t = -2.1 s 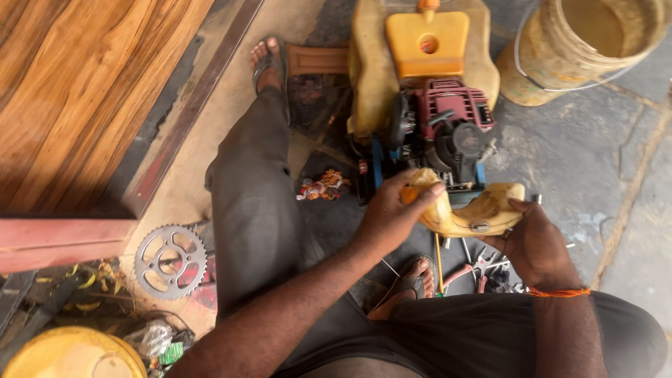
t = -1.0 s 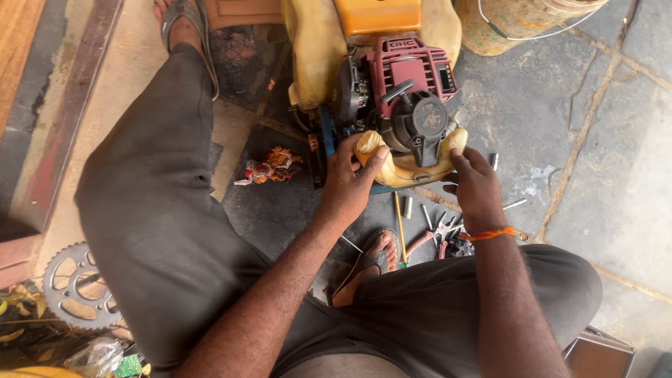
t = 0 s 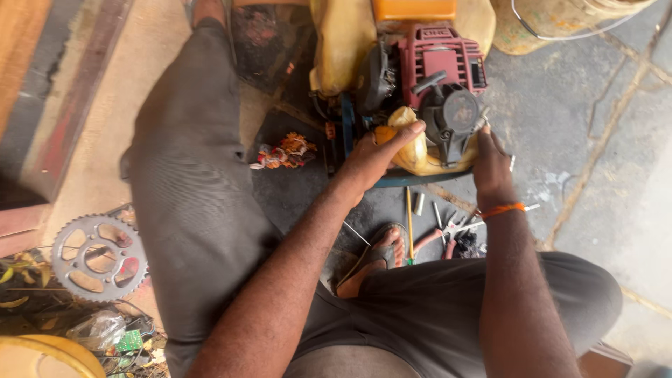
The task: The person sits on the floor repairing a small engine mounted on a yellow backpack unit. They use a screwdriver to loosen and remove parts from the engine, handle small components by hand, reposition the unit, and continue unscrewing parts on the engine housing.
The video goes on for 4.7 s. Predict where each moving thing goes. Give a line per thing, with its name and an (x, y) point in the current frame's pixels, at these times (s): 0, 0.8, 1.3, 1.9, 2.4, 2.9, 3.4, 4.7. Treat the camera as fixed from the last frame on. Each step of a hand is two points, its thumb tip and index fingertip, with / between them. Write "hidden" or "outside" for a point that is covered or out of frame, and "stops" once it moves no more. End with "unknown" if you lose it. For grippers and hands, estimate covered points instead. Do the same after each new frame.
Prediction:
left hand: (415, 131)/(413, 141) (409, 131)/(403, 142) (408, 130)/(404, 137) (408, 128)/(404, 143) (404, 122)/(384, 136) (400, 121)/(388, 128) (395, 122)/(383, 125) (401, 122)/(375, 115)
right hand: (486, 129)/(475, 123) (470, 134)/(475, 145) (428, 154)/(465, 158) (428, 157)/(458, 151) (434, 164)/(465, 157) (450, 149)/(471, 130) (446, 146)/(474, 124) (494, 106)/(471, 118)

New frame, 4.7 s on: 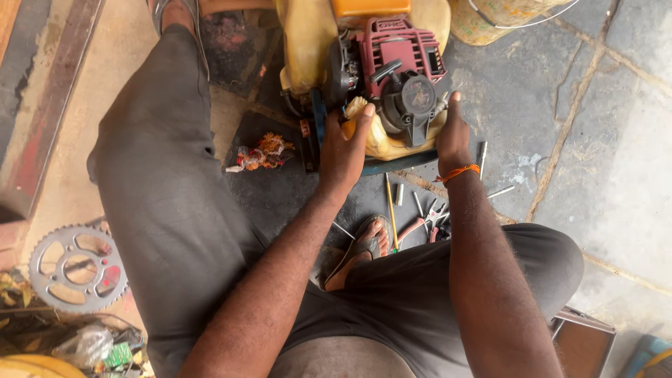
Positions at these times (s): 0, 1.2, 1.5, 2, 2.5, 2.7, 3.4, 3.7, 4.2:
yellow U-shaped plastic fuel tank: (393, 149) (410, 140) (405, 149) hidden hidden hidden hidden hidden (383, 151)
left hand: (368, 113)/(346, 109) (403, 156)/(427, 92) (398, 160)/(421, 100) (411, 141)/(439, 97) (400, 132)/(423, 124) (403, 145)/(423, 132) (409, 139)/(423, 135) (401, 137)/(426, 135) (419, 121)/(409, 42)
right hand: (458, 93)/(440, 107) (459, 88)/(424, 106) (456, 93)/(419, 111) (462, 92)/(423, 114) (458, 96)/(439, 104) (455, 96)/(428, 112) (452, 101)/(434, 101) (455, 100)/(436, 104) (425, 104)/(449, 82)

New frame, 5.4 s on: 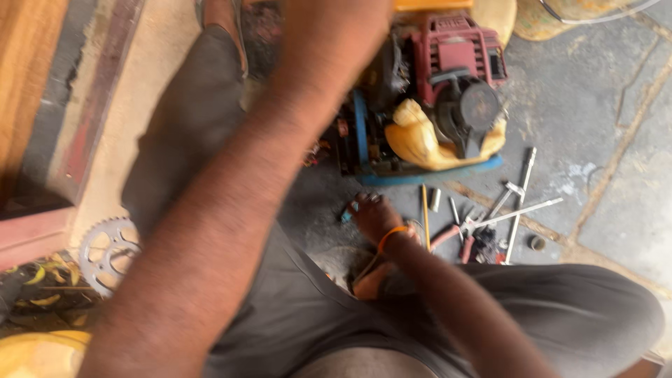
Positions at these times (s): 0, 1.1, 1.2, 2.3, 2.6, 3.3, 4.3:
teal T-handle screwdriver: (352, 215) (617, 136) (611, 130) (589, 144) (572, 128) (555, 136) (531, 126)
right hand: (362, 221)/(353, 201) (579, 111)/(596, 94) (571, 109)/(586, 93) (541, 119)/(556, 98) (537, 112)/(575, 64) (555, 109)/(560, 79) (546, 97)/(532, 75)

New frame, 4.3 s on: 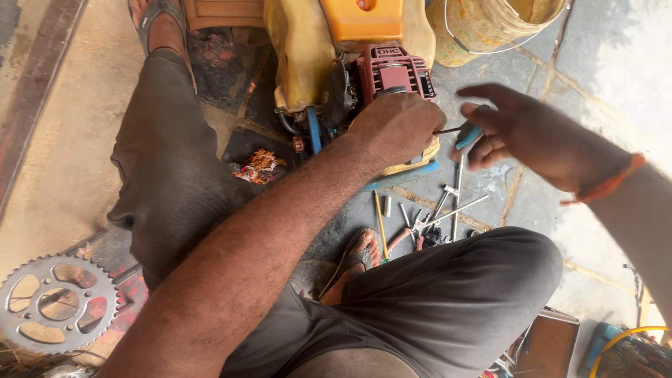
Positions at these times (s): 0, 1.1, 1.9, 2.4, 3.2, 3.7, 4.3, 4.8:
left hand: (428, 134)/(428, 133) (426, 128)/(426, 132) (421, 127)/(417, 135) (422, 131)/(415, 139) (420, 134)/(415, 138) (420, 134)/(416, 139) (398, 73)/(386, 51) (411, 98)/(394, 69)
right hand: (462, 111)/(450, 96) (468, 109)/(464, 86) (450, 127)/(459, 101) (457, 114)/(459, 87) (460, 139)/(461, 88) (470, 131)/(470, 96) (456, 124)/(453, 92) (456, 140)/(460, 84)

